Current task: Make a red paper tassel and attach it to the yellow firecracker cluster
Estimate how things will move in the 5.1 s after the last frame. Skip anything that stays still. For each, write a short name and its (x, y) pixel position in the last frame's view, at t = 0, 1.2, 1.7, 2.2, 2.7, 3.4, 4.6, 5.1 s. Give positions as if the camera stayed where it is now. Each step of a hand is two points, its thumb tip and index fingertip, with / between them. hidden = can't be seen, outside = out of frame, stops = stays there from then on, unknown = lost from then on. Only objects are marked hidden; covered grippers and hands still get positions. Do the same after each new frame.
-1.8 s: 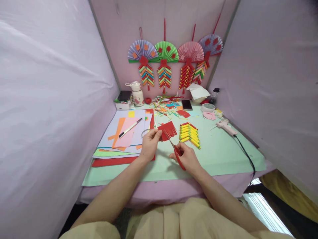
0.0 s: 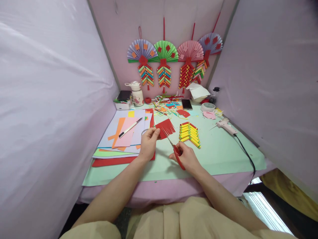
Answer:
red fringed paper piece: (165, 128) (163, 127) (164, 127) (166, 129) (167, 129) (169, 131) (152, 120) (150, 119)
red-handled scissors: (175, 149) (174, 149) (175, 149) (175, 150) (176, 149) (176, 149) (167, 140) (167, 138)
left hand: (160, 129)/(161, 133) (157, 127)/(158, 131) (158, 128)/(159, 132) (161, 130)/(162, 134) (162, 130)/(162, 135) (164, 132)/(164, 138) (148, 122)/(148, 126) (148, 122)/(145, 125)
right hand: (170, 155)/(178, 153) (170, 156)/(177, 153) (169, 155)/(179, 154) (170, 156)/(178, 154) (170, 156)/(180, 154) (170, 156)/(179, 154) (164, 147)/(170, 144) (163, 144)/(170, 140)

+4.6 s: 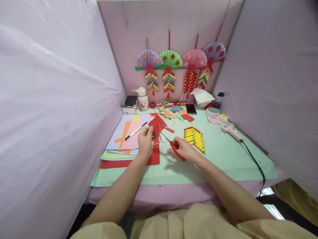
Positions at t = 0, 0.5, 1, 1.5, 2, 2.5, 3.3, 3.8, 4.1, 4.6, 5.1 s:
red fringed paper piece: (158, 124) (155, 124) (155, 123) (158, 125) (159, 126) (160, 126) (162, 127) (164, 127) stops
left hand: (153, 126)/(154, 130) (153, 126)/(151, 129) (153, 126)/(151, 129) (156, 127)/(155, 130) (157, 128)/(155, 132) (158, 128)/(157, 132) (158, 128)/(158, 130) (160, 129)/(159, 131) stops

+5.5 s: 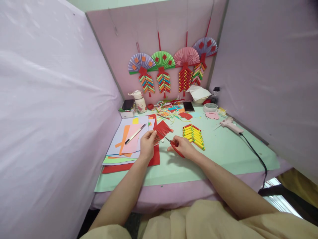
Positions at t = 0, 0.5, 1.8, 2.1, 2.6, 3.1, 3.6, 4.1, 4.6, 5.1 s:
red fringed paper piece: (162, 129) (161, 130) (152, 126) (157, 128) (157, 129) (157, 128) (158, 128) (158, 128) (160, 129) (160, 129)
left hand: (158, 131)/(157, 134) (157, 131)/(157, 133) (151, 130)/(149, 132) (155, 131)/(153, 133) (155, 131)/(155, 134) (155, 130)/(155, 134) (154, 131)/(155, 133) (154, 131)/(154, 134) (156, 132)/(156, 135) (157, 132)/(157, 135)

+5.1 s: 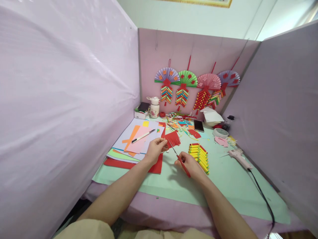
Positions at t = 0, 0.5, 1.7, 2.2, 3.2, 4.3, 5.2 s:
red fringed paper piece: (172, 139) (172, 139) (166, 134) (168, 136) (170, 136) (171, 137) (174, 139)
left hand: (169, 140)/(167, 143) (169, 140)/(167, 143) (162, 135)/(161, 139) (164, 136)/(163, 140) (165, 137)/(164, 140) (167, 138)/(165, 141) (170, 140)/(168, 143)

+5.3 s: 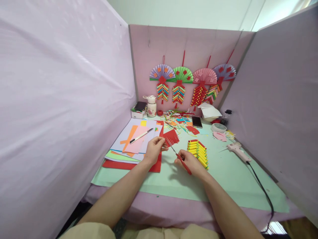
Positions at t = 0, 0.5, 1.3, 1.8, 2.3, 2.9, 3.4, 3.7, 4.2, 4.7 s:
red fringed paper piece: (171, 137) (170, 137) (173, 140) (172, 140) (173, 139) (169, 136) (163, 131) (165, 132) (166, 133) (167, 134)
left hand: (166, 138)/(165, 142) (165, 137)/(164, 140) (168, 140)/(166, 143) (167, 140)/(166, 143) (168, 140)/(167, 143) (164, 137)/(163, 139) (158, 133)/(157, 135) (160, 134)/(159, 136) stops

